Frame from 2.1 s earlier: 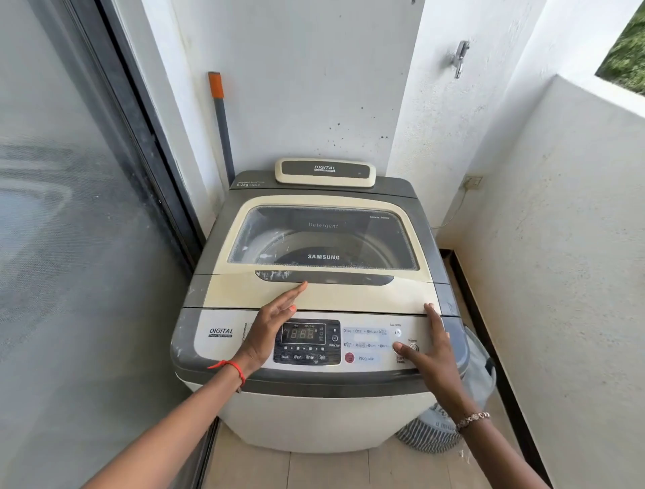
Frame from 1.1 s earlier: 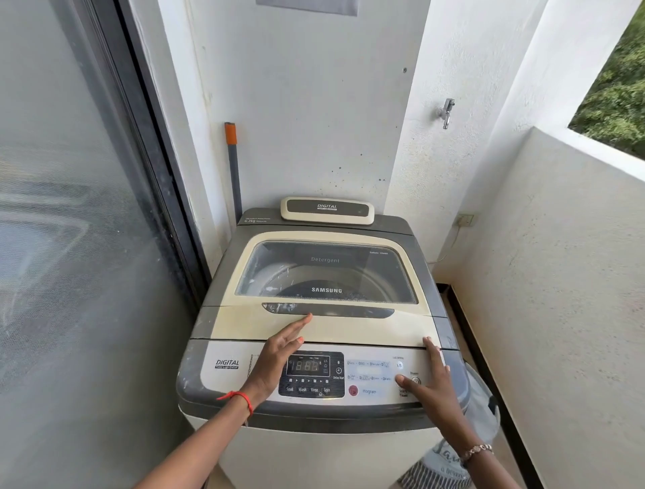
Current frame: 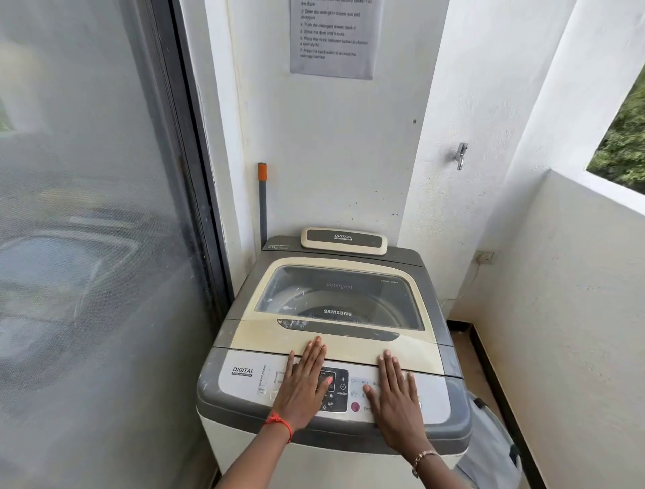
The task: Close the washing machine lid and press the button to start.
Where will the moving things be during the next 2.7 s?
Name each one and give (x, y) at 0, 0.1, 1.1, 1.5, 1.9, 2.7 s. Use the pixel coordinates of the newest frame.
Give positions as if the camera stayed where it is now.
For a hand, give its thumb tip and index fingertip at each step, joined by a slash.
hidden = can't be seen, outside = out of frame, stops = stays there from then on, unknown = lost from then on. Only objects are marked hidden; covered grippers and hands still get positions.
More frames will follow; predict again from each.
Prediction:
left hand: (324, 371)/(317, 343) (324, 372)/(318, 346) (287, 332)/(276, 306) (293, 323)/(286, 302) (292, 323)/(289, 310) (293, 323)/(289, 309)
right hand: (372, 379)/(385, 352) (372, 380)/(386, 353) (395, 340)/(418, 319) (390, 328)/(405, 320) (386, 325)/(399, 325) (387, 323)/(402, 320)

